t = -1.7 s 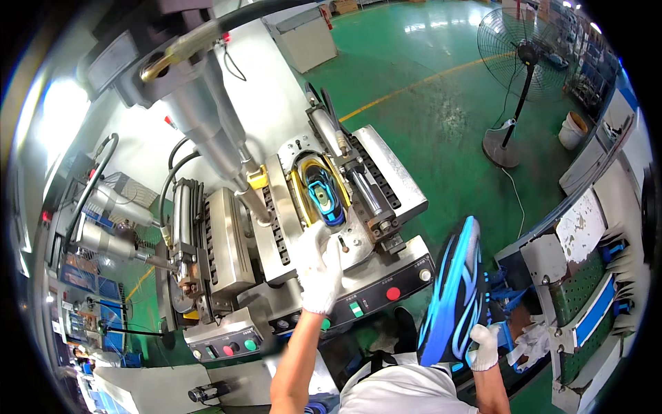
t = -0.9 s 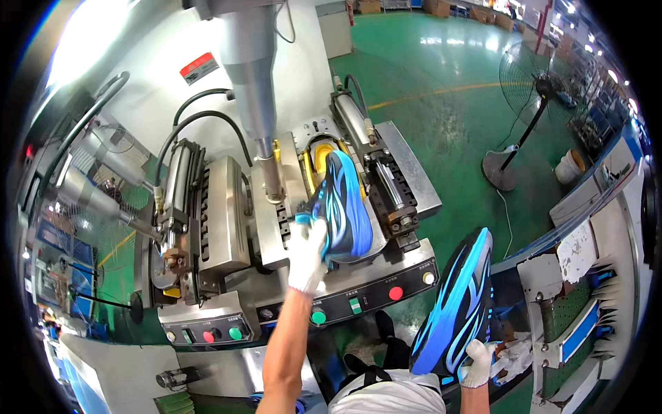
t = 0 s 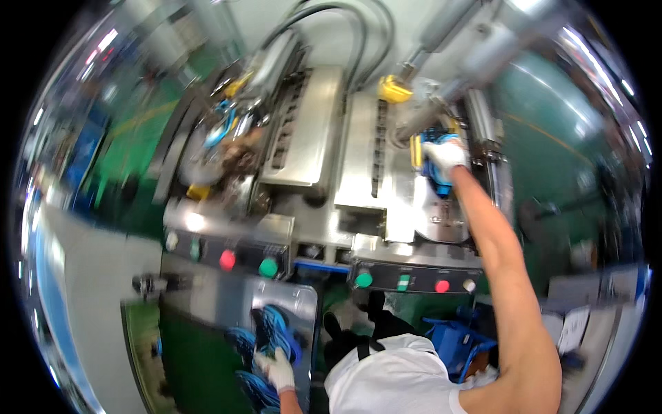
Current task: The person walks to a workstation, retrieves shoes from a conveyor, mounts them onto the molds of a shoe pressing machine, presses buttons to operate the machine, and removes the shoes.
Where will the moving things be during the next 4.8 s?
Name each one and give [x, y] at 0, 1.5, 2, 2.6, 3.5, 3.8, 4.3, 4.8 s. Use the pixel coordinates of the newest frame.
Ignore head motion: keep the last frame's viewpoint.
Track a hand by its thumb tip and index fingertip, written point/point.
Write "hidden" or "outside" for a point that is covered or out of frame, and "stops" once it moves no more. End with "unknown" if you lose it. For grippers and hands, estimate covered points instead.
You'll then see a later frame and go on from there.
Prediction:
black and blue sneaker: [273, 333] [269, 330] [282, 335] [490, 391] hidden hidden hidden hidden
black and blue sneaker: [441, 166] [471, 135] stops
black and blue sneaker: [242, 345] [255, 363] [263, 399] stops
black and blue sneaker: [259, 393] [259, 393] [253, 390] [469, 373] [564, 379] hidden hidden hidden
black and blue sneaker: hidden [159, 350] [159, 350] [159, 350] [159, 350] [159, 350] [159, 350] [173, 348]
left hand: [277, 352]/[255, 349] [229, 350]/[237, 349] [282, 365]/[255, 361] [433, 389]/[444, 364] [524, 387]/[537, 371] [269, 351]/[263, 345] [190, 367]/[178, 362] [177, 341]/[172, 341]
right hand: [428, 148]/[440, 147] [284, 356]/[293, 327] [290, 348]/[313, 329] [471, 406]/[474, 390] [543, 410]/[549, 409] [424, 368]/[433, 350] [390, 356]/[400, 343] [392, 353]/[396, 344]

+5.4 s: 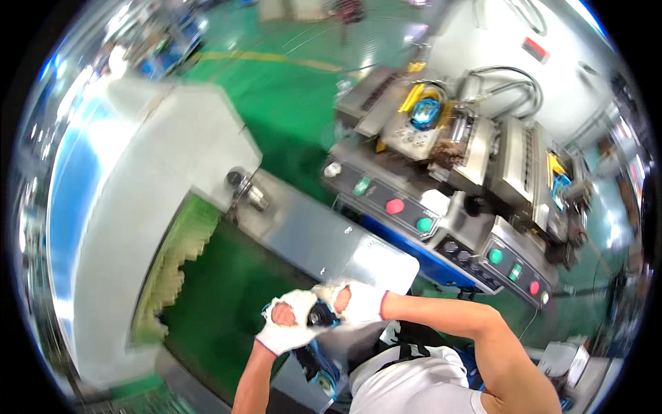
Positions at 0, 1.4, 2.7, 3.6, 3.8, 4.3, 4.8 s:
black and blue sneaker: [425, 111] [385, 171] [341, 301] stops
black and blue sneaker: [310, 314] [458, 117] [438, 100] stops
black and blue sneaker: hidden hidden [153, 344] [179, 337] [186, 335] [301, 341] [575, 279]
left hand: [320, 326]/[312, 304] [387, 187]/[369, 163] [295, 321]/[281, 315] [172, 321]/[169, 324] [191, 334]/[190, 334] [261, 307]/[274, 309] [562, 233]/[570, 212]
right hand: [331, 315]/[320, 290] [459, 133]/[453, 132] [421, 259]/[423, 220] [448, 326]/[452, 317] [434, 330]/[443, 312] [360, 355]/[361, 313] [539, 290]/[530, 276]

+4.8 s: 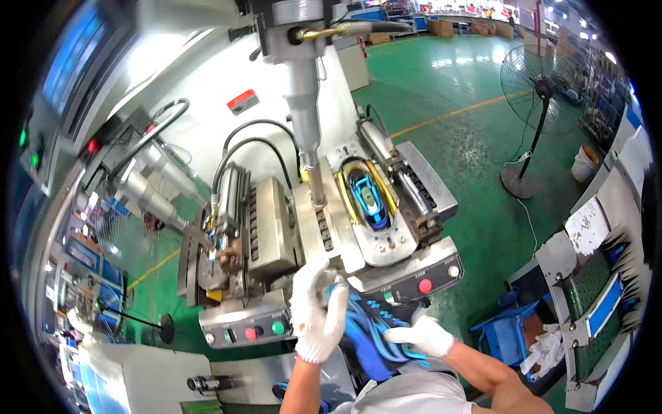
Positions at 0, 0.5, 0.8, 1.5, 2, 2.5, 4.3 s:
black and blue sneaker: [367, 199] [365, 194] [355, 216] [328, 395] outside [322, 412] [618, 327]
black and blue sneaker: outside outside outside outside outside outside [599, 271]
black and blue sneaker: [374, 331] [473, 259] [439, 230] [389, 205] [359, 182] stops
left hand: [340, 288]/[326, 263] [371, 197]/[359, 198] [347, 233]/[341, 231] [350, 401]/[331, 410] outside outside outside
right hand: [386, 337]/[383, 320] [481, 306]/[482, 293] [447, 273]/[450, 260] [378, 194]/[386, 184] [377, 337]/[355, 315] [342, 409]/[342, 389] [486, 333]/[483, 328]

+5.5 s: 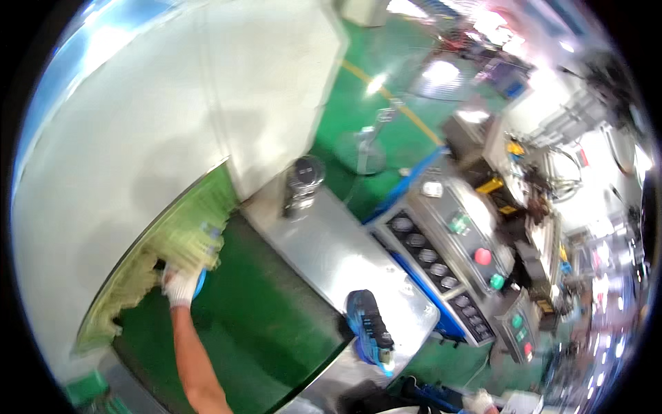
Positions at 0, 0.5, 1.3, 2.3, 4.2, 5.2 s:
black and blue sneaker: [513, 157] [513, 157] [493, 166] [383, 289] [414, 318] hidden
black and blue sneaker: [194, 277] [413, 394] [573, 297] [512, 165] hidden [584, 201]
left hand: [191, 268]/[173, 255] [360, 402]/[348, 376] [516, 185]/[514, 166] [418, 319]/[402, 299] [106, 298]/[100, 299] [504, 349]/[506, 345]
right hand: [463, 392]/[468, 391] [417, 397]/[413, 362] [550, 329]/[543, 309] [500, 164]/[498, 162] [477, 382]/[481, 380] [477, 373]/[481, 341]

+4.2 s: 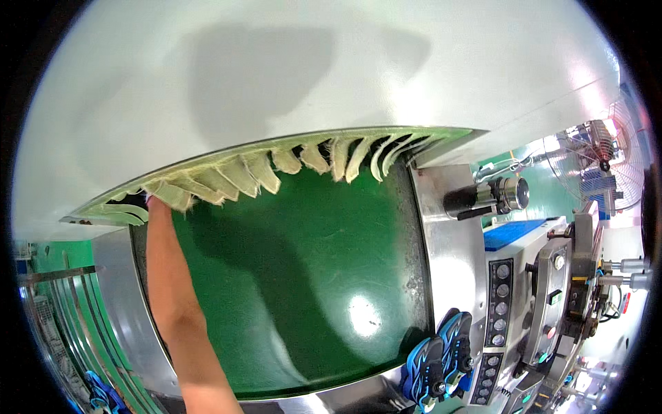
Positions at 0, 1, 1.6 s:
black and blue sneaker: hidden [561, 377] outside
left hand: [169, 167]/[159, 165] [552, 398]/[554, 395] [566, 376]/[571, 360]
right hand: outside [528, 411]/[540, 387] outside

